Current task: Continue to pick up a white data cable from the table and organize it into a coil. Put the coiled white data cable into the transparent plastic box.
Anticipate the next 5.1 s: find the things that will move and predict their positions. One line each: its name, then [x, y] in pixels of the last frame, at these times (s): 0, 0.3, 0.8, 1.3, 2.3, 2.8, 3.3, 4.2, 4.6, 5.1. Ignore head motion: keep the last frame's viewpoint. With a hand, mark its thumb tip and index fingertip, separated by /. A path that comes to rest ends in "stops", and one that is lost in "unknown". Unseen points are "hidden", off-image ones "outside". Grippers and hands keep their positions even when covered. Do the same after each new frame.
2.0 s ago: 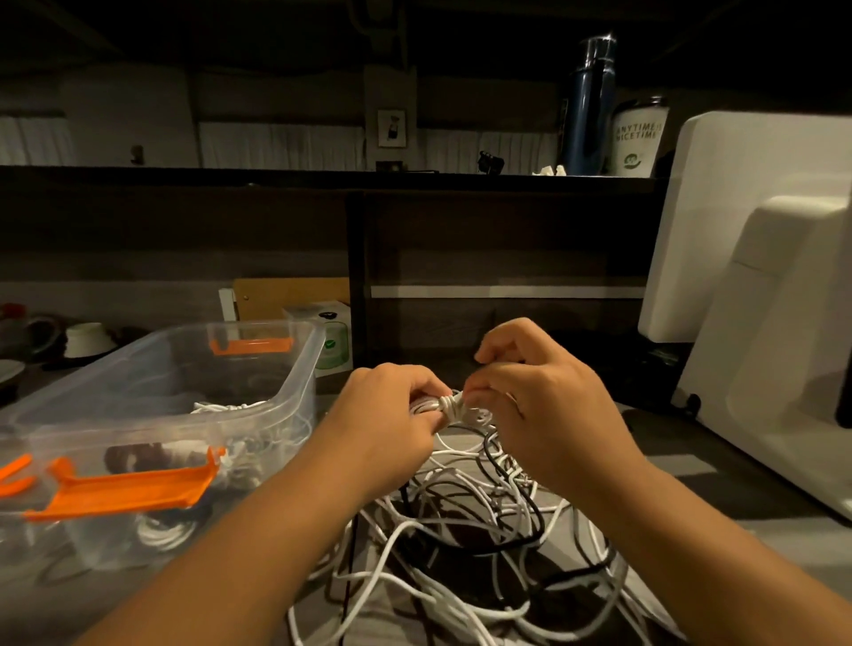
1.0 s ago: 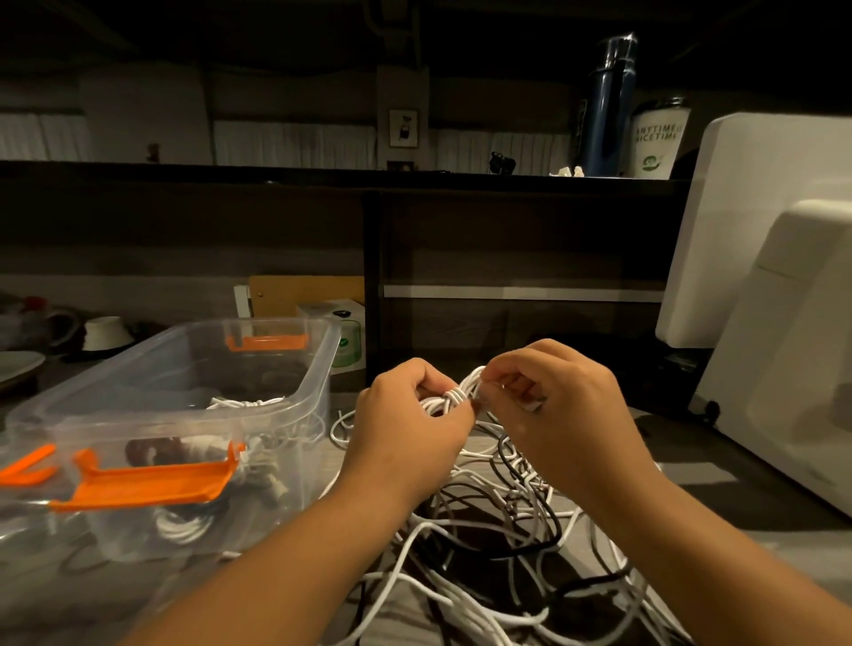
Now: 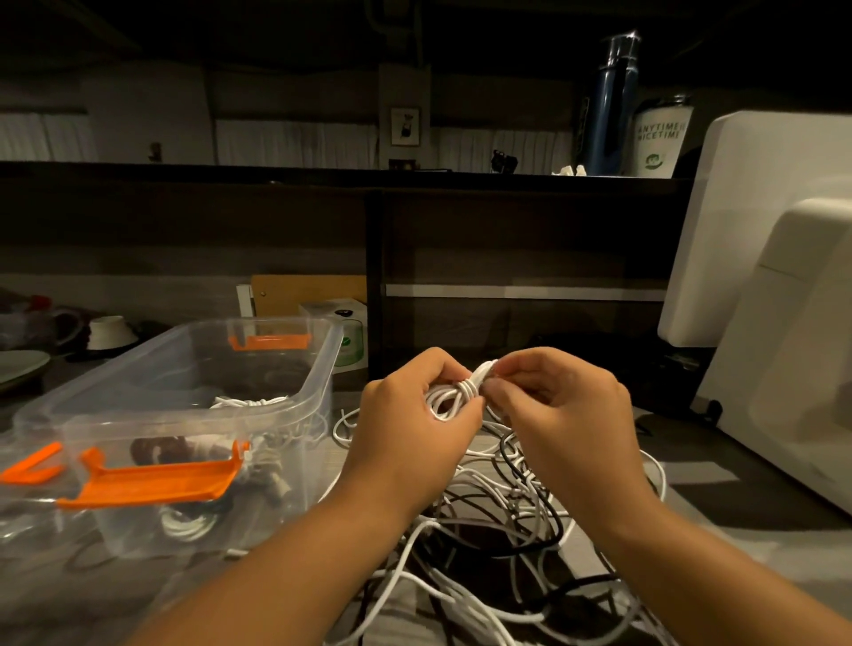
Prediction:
white data cable: [463, 390] [444, 376] [460, 382] [445, 372] [458, 393] [482, 340] [358, 283] [208, 407] stops
left hand: [481, 397]/[477, 389] [459, 386]/[456, 356] [473, 399]/[466, 377] [454, 379]/[452, 370] [447, 390]/[437, 369] [448, 330]/[453, 319] [340, 263]/[342, 260] [208, 387]/[203, 380] [245, 342]/[245, 344] [421, 339]/[429, 338]
right hand: [488, 384]/[487, 368] [469, 424]/[461, 352] [532, 376]/[503, 351] [500, 379]/[484, 375] [485, 393]/[488, 382] [498, 342]/[491, 333] [388, 282]/[371, 273] [246, 400]/[238, 402] [258, 338]/[247, 344] [419, 339]/[412, 342]

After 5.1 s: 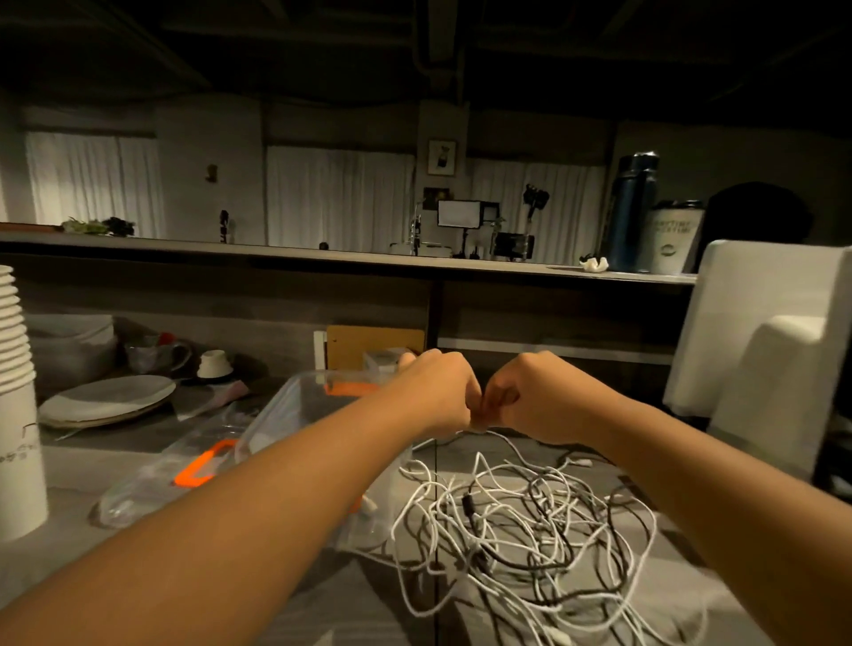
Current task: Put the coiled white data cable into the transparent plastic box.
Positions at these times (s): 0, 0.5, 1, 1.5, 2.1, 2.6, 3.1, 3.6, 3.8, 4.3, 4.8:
white data cable: hidden [481, 451] [507, 432] [492, 420] [474, 457] [497, 459] [502, 459] [483, 443] [470, 426] [494, 453] [486, 416]
left hand: [480, 414]/[485, 412] [467, 450]/[482, 441] [481, 436]/[496, 454] [471, 417]/[495, 429] [469, 412]/[500, 438] [497, 436]/[497, 468] [499, 417]/[532, 478] [489, 405]/[520, 439] [510, 421]/[502, 422] [533, 464]/[499, 477] [473, 388]/[528, 423]
right hand: [481, 416]/[475, 417] [491, 476]/[467, 443] [530, 426]/[533, 431] [519, 431]/[511, 455] [485, 481]/[480, 492] [489, 483]/[494, 492] [527, 441]/[516, 436] [481, 487]/[477, 507] [463, 501]/[462, 500] [525, 444]/[520, 443] [507, 476]/[483, 473]

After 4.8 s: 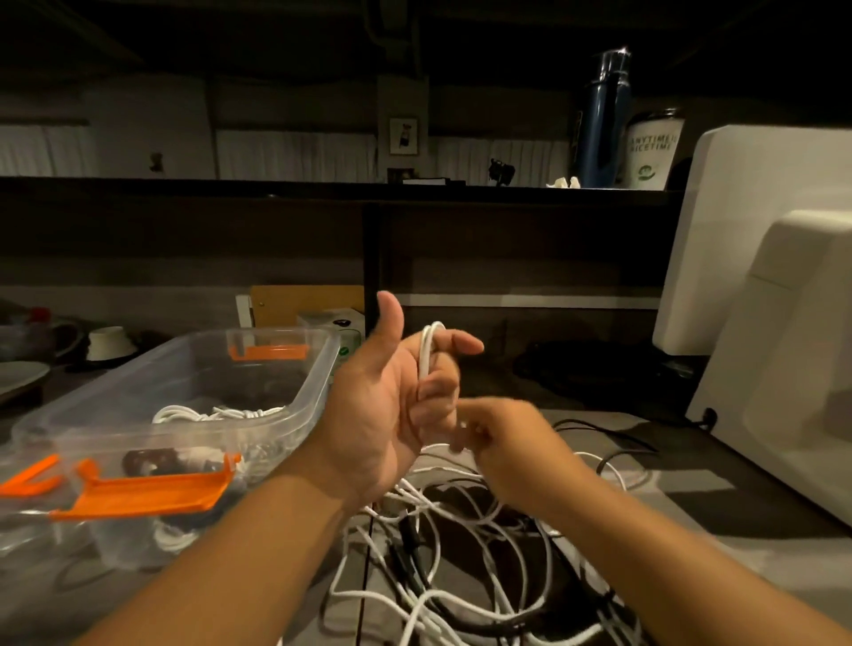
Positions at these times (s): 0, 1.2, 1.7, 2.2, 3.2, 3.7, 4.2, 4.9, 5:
white data cable: [427, 357] [444, 385] [436, 379] [457, 416] [426, 402] [473, 403] [441, 377] [422, 383] [422, 393]
left hand: [391, 302]/[482, 357] [414, 319]/[501, 390] [491, 390]/[474, 386] [467, 360]/[502, 436] [472, 396]/[465, 411] [521, 453]/[524, 421] [485, 410]/[494, 370] [490, 402]/[450, 392] [493, 416]/[447, 414]
right hand: [465, 440]/[432, 439] [464, 390]/[450, 410] [442, 440]/[440, 462] [488, 370]/[473, 394] [455, 408]/[447, 429] [491, 352]/[476, 368] [439, 433]/[430, 462] [458, 430]/[459, 441] [472, 428]/[462, 432]

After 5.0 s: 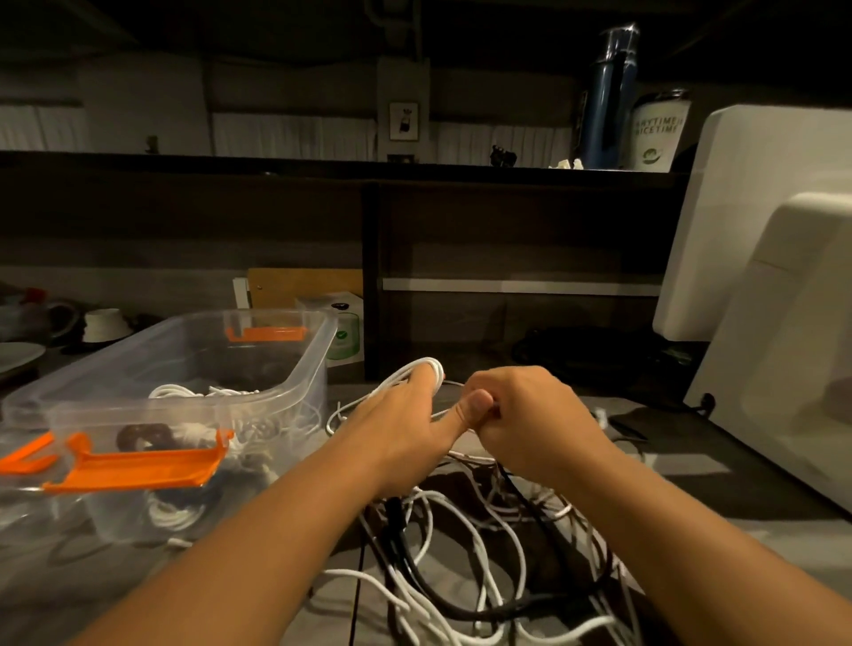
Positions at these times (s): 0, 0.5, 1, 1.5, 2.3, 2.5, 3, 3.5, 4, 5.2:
white data cable: [422, 374] [451, 361] [430, 347] [435, 357] [455, 369] [447, 362] [446, 380] [424, 353] [428, 377] [480, 411]
left hand: [493, 396]/[446, 396] [468, 378]/[497, 383] [488, 380]/[470, 321] [435, 347]/[447, 382] [444, 361]/[446, 347] [434, 337]/[453, 333] [420, 347]/[421, 364] [392, 328]/[395, 345] [406, 346]/[413, 364] [494, 427]/[481, 419]
right hand: [471, 409]/[462, 413] [486, 363]/[470, 369] [427, 429]/[406, 421] [489, 401]/[467, 385] [487, 344]/[465, 354] [484, 346]/[459, 356] [483, 341]/[476, 362] [420, 409]/[430, 437] [435, 395]/[434, 397] [470, 359]/[472, 394]

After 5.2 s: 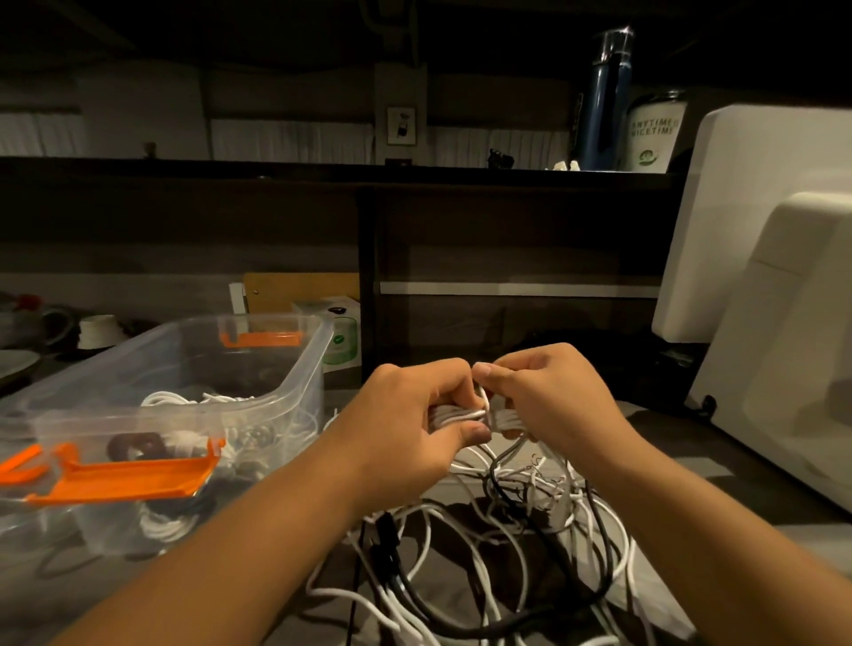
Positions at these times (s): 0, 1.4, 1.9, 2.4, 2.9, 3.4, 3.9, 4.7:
white data cable: [477, 416] [467, 407] [481, 402] [459, 368] [439, 367] [468, 417] [475, 414] [448, 361]
left hand: [491, 432]/[478, 424] [449, 408]/[467, 393] [457, 409]/[453, 383] [444, 377]/[441, 355] [428, 369]/[425, 352] [446, 416]/[473, 401] [460, 417]/[475, 396] [430, 369]/[440, 341]
right hand: [466, 362]/[469, 398] [469, 381]/[468, 385] [479, 377]/[468, 402] [462, 383]/[450, 389] [442, 411]/[419, 417] [472, 387]/[458, 386] [475, 398]/[471, 390] [473, 380]/[452, 374]

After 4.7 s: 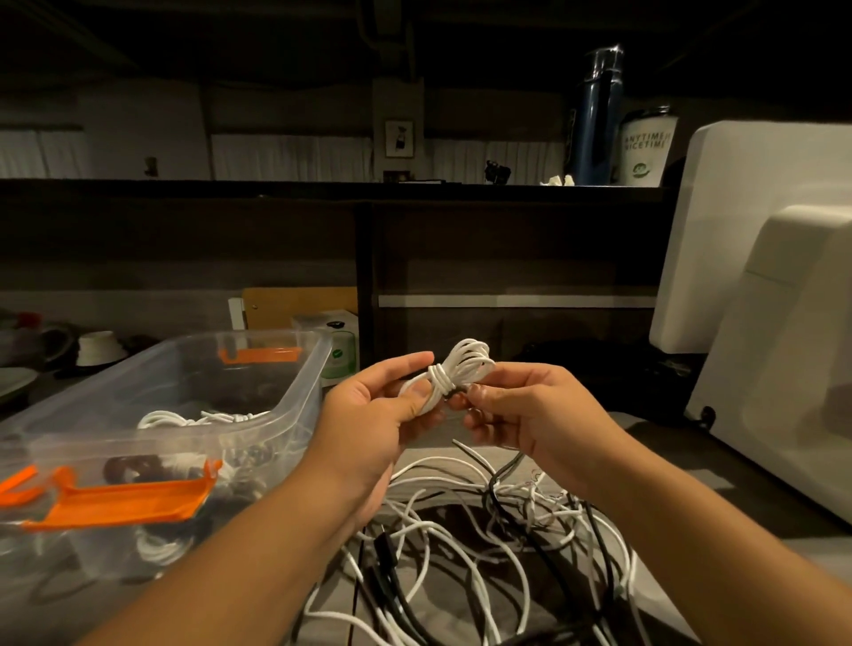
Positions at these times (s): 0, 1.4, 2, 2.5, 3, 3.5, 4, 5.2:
white data cable: [446, 377] [469, 383] [430, 373] [456, 385] [430, 396] [485, 435] [454, 386] [457, 392]
left hand: [428, 385]/[437, 358] [441, 390]/[467, 362] [406, 374]/[428, 349] [431, 392]/[455, 377] [414, 414]/[438, 392] [466, 432]/[492, 415] [433, 393]/[455, 365] [447, 409]/[475, 378]
right hand: [471, 396]/[450, 390] [505, 390]/[480, 370] [454, 417]/[435, 397] [481, 385]/[476, 380] [510, 360]/[499, 349] [495, 370]/[482, 366] [474, 415]/[460, 421] [475, 373]/[457, 363]

